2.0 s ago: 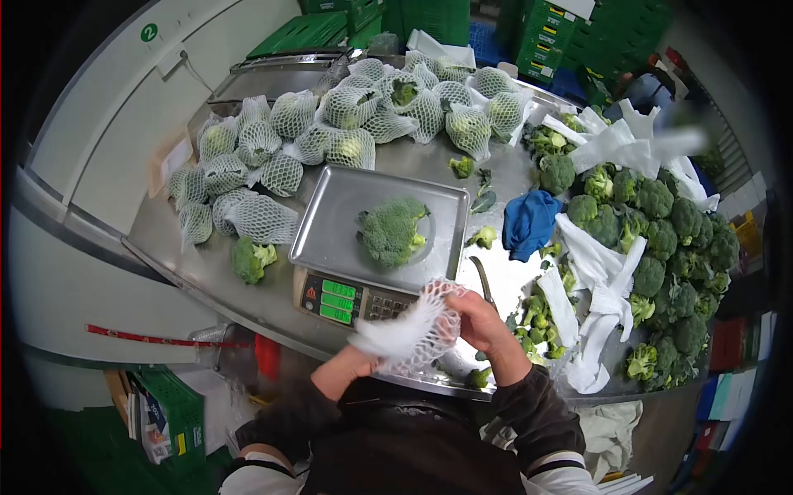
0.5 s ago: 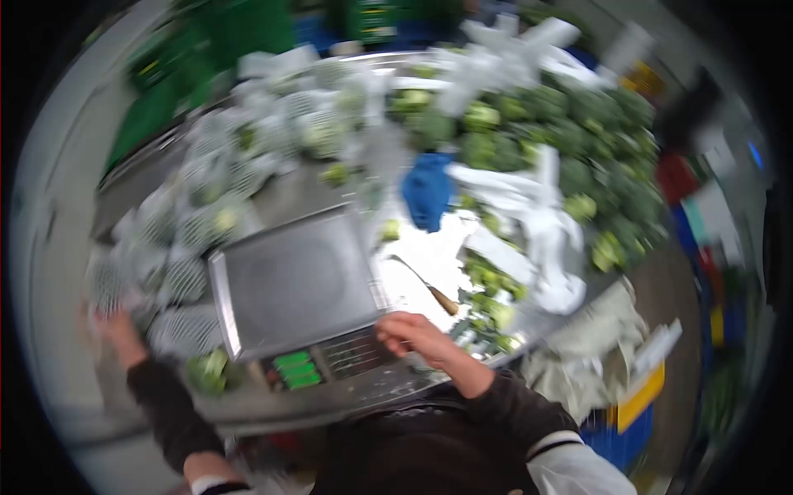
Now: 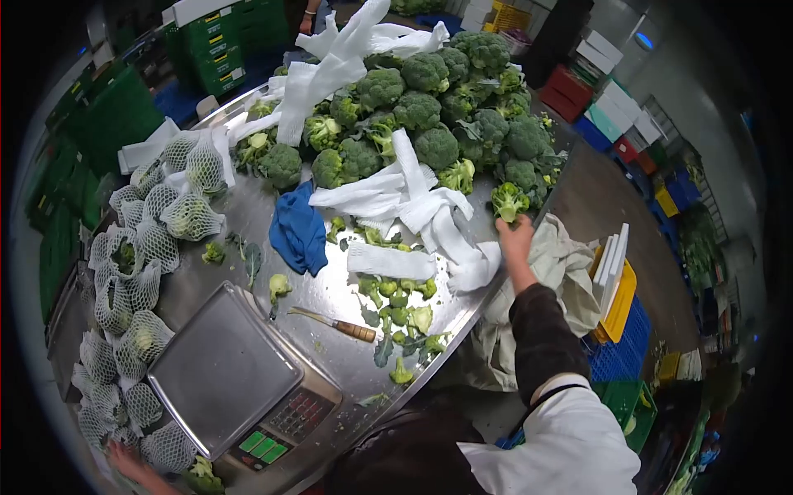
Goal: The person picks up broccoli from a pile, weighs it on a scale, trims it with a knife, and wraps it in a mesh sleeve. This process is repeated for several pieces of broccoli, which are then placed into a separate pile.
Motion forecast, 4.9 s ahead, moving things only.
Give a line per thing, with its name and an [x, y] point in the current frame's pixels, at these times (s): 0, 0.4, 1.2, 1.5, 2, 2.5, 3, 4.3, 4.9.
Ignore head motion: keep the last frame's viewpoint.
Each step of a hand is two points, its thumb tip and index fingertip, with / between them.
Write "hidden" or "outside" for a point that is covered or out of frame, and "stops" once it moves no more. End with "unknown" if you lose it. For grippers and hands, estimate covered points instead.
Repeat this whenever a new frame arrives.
broccoli head: [509, 200] [499, 208] [212, 381] [217, 386] stops
white foam mesh sleeve: [390, 261] [390, 261] [382, 238] [286, 344] [366, 385] [283, 445] [285, 453] [317, 456] [318, 382]
white foam mesh sleeve: hidden hidden hidden [336, 368] [379, 315] [401, 268] [442, 244] hidden hidden
small broccoli floret: [213, 252] [213, 252] [213, 252] [213, 252] [213, 252] [213, 252] [213, 252] [213, 252] [272, 314]
left hand: [113, 443]/[108, 439] [257, 353]/[241, 331] [237, 392]/[186, 387] [316, 362]/[294, 338] [364, 365]/[355, 355] [271, 445]/[250, 431] [279, 451]/[260, 435] [292, 454]/[282, 439] [287, 375]/[259, 357]
right hand: [494, 222]/[513, 217] [501, 224]/[501, 220] [393, 267]/[391, 248] [363, 362]/[345, 346] [363, 336]/[343, 289] [411, 292]/[402, 273] [449, 264]/[440, 251] [230, 267]/[216, 243] [270, 299]/[259, 301]

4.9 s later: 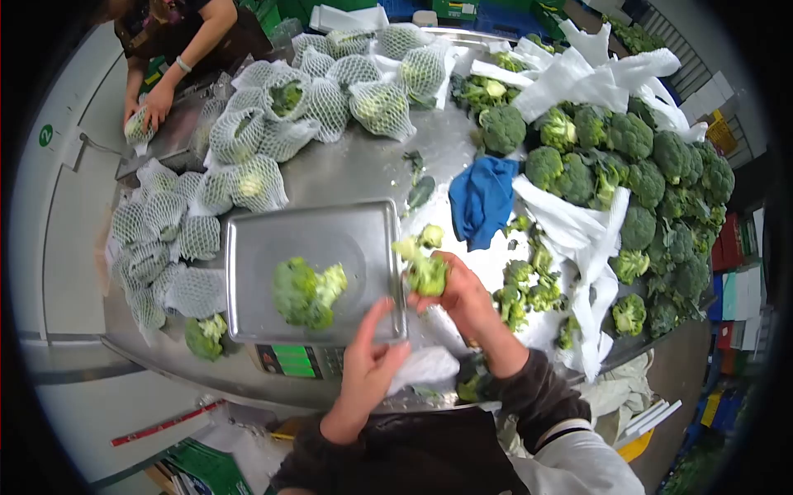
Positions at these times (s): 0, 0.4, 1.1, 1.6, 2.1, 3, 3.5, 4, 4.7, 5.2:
broccoli head: [307, 293] [307, 293] [307, 293] [307, 293] [307, 293] [307, 293] [307, 293] [307, 293] [306, 284] [305, 332]
white foam mesh sleeve: [421, 368] [425, 401] [443, 421] [453, 425] [356, 419] [339, 408] [345, 409] [347, 415] [313, 330] [333, 370]
small broccoli floret: [424, 271] [406, 355] [428, 375] [440, 380] [429, 390] [432, 383] [441, 380] [419, 365] [404, 314] [419, 332]
curved knife with wooden handle: [453, 305] [452, 305] [431, 370] [454, 352] [458, 366] [461, 357] [498, 346] [453, 294] stops
left hand: [404, 348]/[384, 306] [419, 377]/[418, 353] [435, 397]/[443, 376] [445, 399]/[455, 389] [443, 409]/[432, 391] [431, 408]/[431, 390] [434, 409]/[437, 386] [436, 384]/[419, 359] [312, 300]/[266, 272] [321, 363]/[263, 312]
right hand: [446, 265]/[425, 252] [460, 329]/[468, 318] [464, 392]/[467, 373] [479, 375]/[488, 361] [496, 396]/[505, 383] [502, 390]/[512, 377] [515, 375]/[525, 365] [459, 374]/[464, 336] [402, 341]/[406, 306] [417, 354]/[421, 318]

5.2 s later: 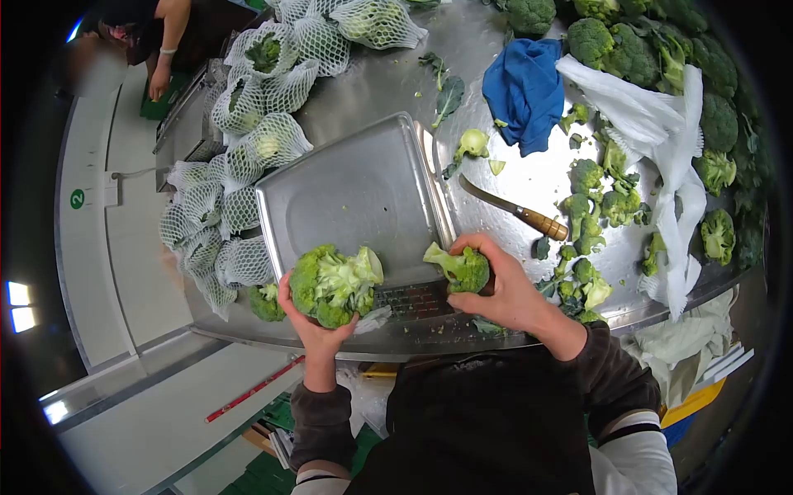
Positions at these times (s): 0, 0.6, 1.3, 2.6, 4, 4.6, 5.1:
broccoli head: [335, 283] [345, 284] [363, 272] [366, 262] [370, 274] [350, 252] [342, 277]
white foam mesh sleeve: [369, 321] [373, 337] [355, 322] [378, 325] [352, 330] [350, 312] [365, 409]
small broccoli floret: [461, 267] [453, 281] [408, 280] [396, 272] [378, 281] [365, 262] [362, 279]
left hand: [354, 314]/[288, 272] [358, 322]/[296, 262] [338, 271]/[348, 250] [370, 278]/[347, 249] [355, 262]/[353, 240] [327, 253]/[318, 228] [389, 344]/[389, 314]
right hand: [456, 297]/[456, 251] [451, 317]/[444, 253] [399, 301]/[406, 255] [383, 291]/[398, 258] [333, 259]/[340, 247] [358, 242]/[343, 203] [404, 361]/[399, 312]

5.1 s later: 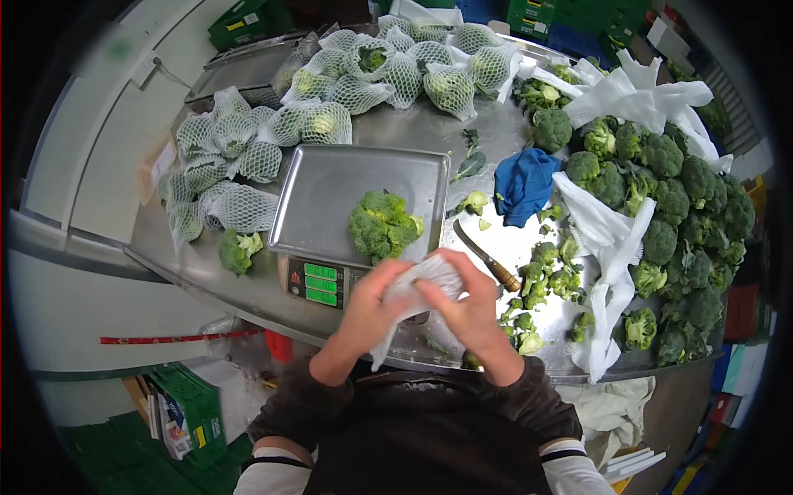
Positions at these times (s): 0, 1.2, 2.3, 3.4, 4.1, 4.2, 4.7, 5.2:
broccoli head: [384, 225] [384, 225] [382, 289] [337, 62] stops
white foam mesh sleeve: [415, 292] [379, 334] [378, 289] [337, 62] stops
curved knife with wooden handle: [486, 257] [486, 257] [486, 257] [486, 257] [486, 257] [490, 263] [480, 257] [488, 280]
broccoli head: [639, 328] [639, 328] [639, 328] [644, 323] [480, 274] [423, 239] [347, 212] [347, 212]
left hand: [406, 284]/[409, 265] [376, 324]/[383, 317] [331, 258]/[365, 250] [328, 117]/[347, 110] [489, 300]/[479, 228] [431, 263]/[409, 200] [297, 193]/[298, 178] [342, 234]/[317, 168]
right hand: [417, 297]/[432, 255] [419, 276]/[400, 279] [438, 289]/[407, 291] [636, 323]/[663, 325] [526, 293]/[499, 285] [524, 292]/[521, 281] [492, 275]/[499, 263] [483, 294]/[481, 286]

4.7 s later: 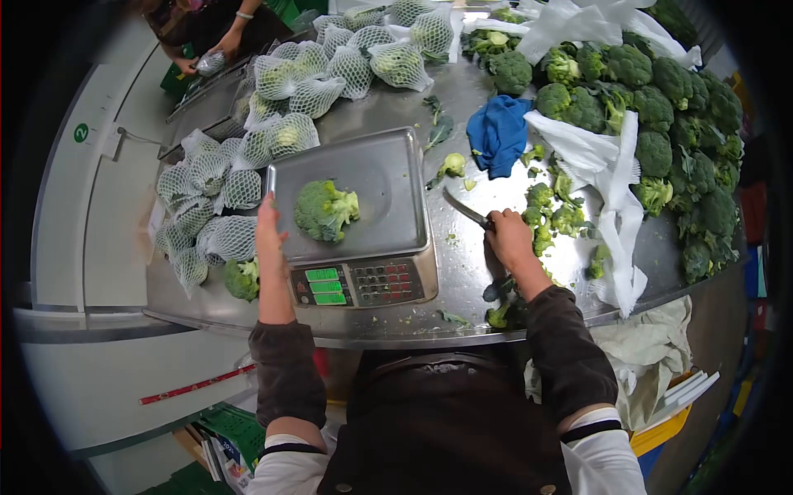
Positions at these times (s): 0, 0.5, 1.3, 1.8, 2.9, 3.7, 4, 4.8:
curved knife with wooden handle: [477, 218] [489, 239] [450, 259] [530, 277] [517, 272] [532, 266] [536, 276] [523, 269]
broccoli head: [325, 210] [325, 210] [447, 257] [455, 232] [481, 237] [473, 234] [472, 212] [476, 255]
left hand: [272, 206]/[272, 192] [323, 232]/[283, 177] [435, 251]/[448, 245] [464, 250]/[447, 196] [488, 271]/[491, 201] [469, 226]/[474, 198] [474, 221]/[463, 174] [479, 245]/[478, 226]
right hand: [490, 232]/[494, 218] [481, 252]/[479, 245] [480, 280]/[494, 266] [540, 283]/[549, 280] [553, 285]/[561, 271] [556, 275]/[566, 267] [559, 285]/[567, 276] [555, 278]/[563, 267]

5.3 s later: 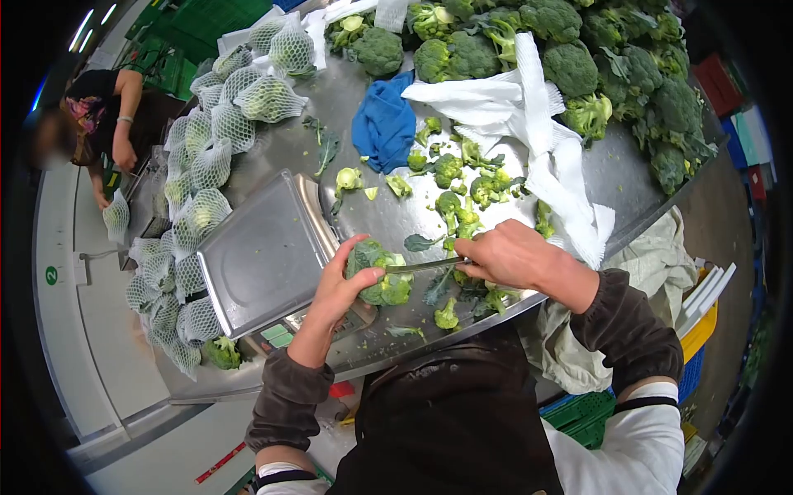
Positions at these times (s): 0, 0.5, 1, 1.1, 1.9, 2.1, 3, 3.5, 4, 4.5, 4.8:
curved knife with wooden handle: [440, 264] [503, 202] [411, 248] [401, 245] [415, 231] stops
broccoli head: [379, 272] [379, 279] [262, 264] [240, 270] [395, 267] [397, 264] [391, 264] stops
leafy broccoli head: [631, 74] [631, 74] [631, 74] [631, 74] [631, 74] [631, 72] [451, 240] [249, 279] [254, 295] stops
white foam mesh sleeve: hidden hidden hidden hidden hidden hidden hidden [543, 185] [555, 212] [529, 215] [517, 227]
left hand: [376, 269]/[370, 239] [356, 251]/[374, 257] [280, 283]/[240, 241] [259, 286]/[216, 249] [403, 295]/[389, 248] [405, 291]/[388, 247] [457, 271]/[433, 180] [249, 281]/[220, 276] [213, 305]/[209, 292] [237, 307]/[214, 292] [256, 315]/[213, 290]
right hand: [466, 270]/[475, 255] [494, 215]/[505, 203] [419, 265]/[417, 243] [414, 267]/[408, 245] [560, 155]/[572, 117] [643, 90]/[654, 48] [469, 229]/[442, 175] [532, 188]/[540, 165] [564, 194]/[571, 176] [533, 200]/[535, 182] [519, 213]/[522, 195]

